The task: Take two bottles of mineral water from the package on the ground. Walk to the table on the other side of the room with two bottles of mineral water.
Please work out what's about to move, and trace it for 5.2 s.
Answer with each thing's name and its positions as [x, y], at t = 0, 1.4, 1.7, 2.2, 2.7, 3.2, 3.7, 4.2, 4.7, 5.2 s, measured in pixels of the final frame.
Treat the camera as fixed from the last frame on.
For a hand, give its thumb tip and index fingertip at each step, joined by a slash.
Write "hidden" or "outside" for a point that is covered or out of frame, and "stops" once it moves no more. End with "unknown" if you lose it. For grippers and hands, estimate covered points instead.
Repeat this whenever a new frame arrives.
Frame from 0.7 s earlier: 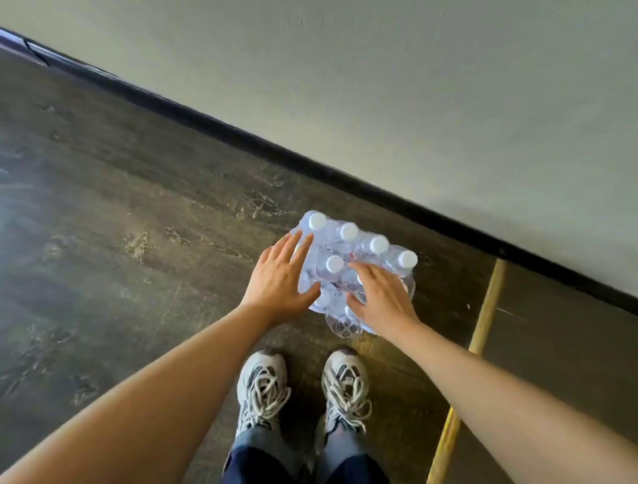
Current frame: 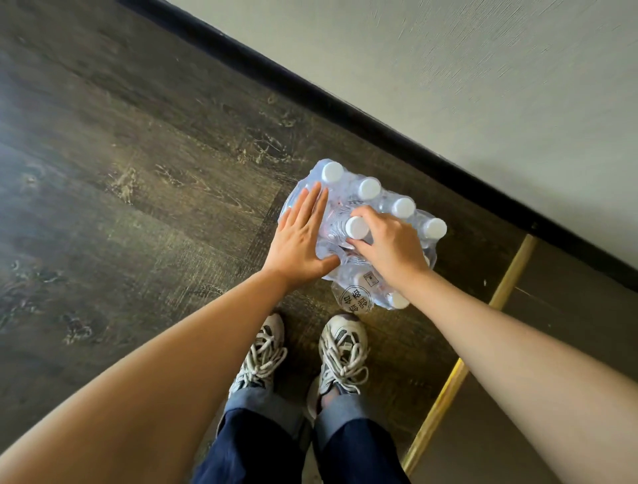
clear water bottle with white cap and red-white label: [345, 231] [354, 200] [413, 226] [453, 220] [405, 194] hidden hidden hidden hidden hidden
clear water bottle with white cap and red-white label: hidden [384, 240] [488, 251] [505, 265] [464, 229] hidden hidden hidden hidden hidden
left hand: [341, 255]/[324, 188] [369, 254]/[343, 200] [423, 285]/[401, 213] [461, 277]/[436, 219] [421, 245]/[398, 195] unknown
right hand: [348, 237]/[354, 213] [397, 248]/[403, 225] [523, 254]/[538, 232] [464, 283]/[514, 228] [414, 265]/[442, 228] unknown

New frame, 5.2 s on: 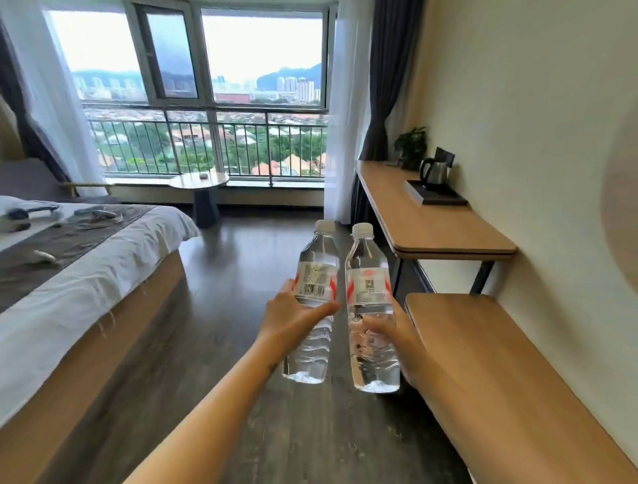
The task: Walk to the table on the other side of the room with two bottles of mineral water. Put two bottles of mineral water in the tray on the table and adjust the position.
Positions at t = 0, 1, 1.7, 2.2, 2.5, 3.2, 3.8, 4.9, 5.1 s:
clear water bottle with white cap and red-white label: [314, 301] [320, 155] [402, 153] [441, 166] [451, 172] [457, 179] [452, 175] stops
clear water bottle with white cap and red-white label: [370, 307] [339, 157] [411, 156] [448, 170] [458, 178] [463, 186] [457, 177] stops
left hand: [339, 304]/[317, 287] [326, 155]/[322, 153] [403, 155]/[404, 152] [441, 165]/[445, 165] [449, 176]/[454, 170] [454, 179]/[461, 180] [455, 173]/[462, 171] [458, 166]/[464, 166] [458, 166]/[463, 166]
right hand: [359, 323]/[361, 289] [333, 158]/[336, 158] [404, 154]/[414, 157] [437, 171]/[453, 171] [448, 181]/[460, 177] [454, 188]/[468, 185] [455, 174]/[470, 172] [465, 169]/[466, 168] [465, 169]/[465, 168]

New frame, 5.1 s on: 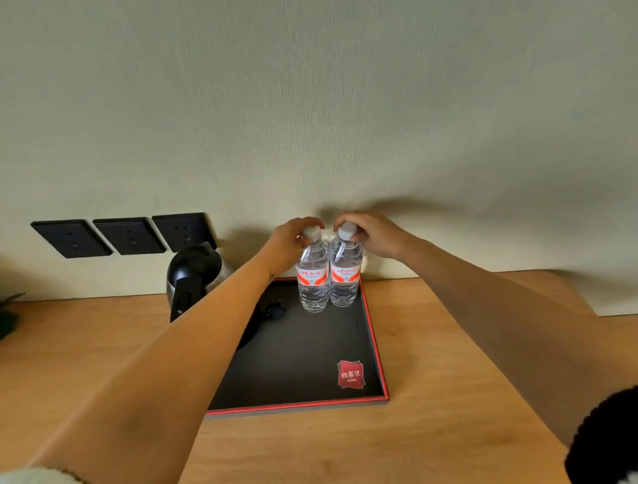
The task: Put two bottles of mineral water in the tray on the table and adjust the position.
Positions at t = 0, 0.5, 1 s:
right hand: [355, 236]/[339, 229] [345, 241]/[337, 229] [343, 244]/[336, 226]

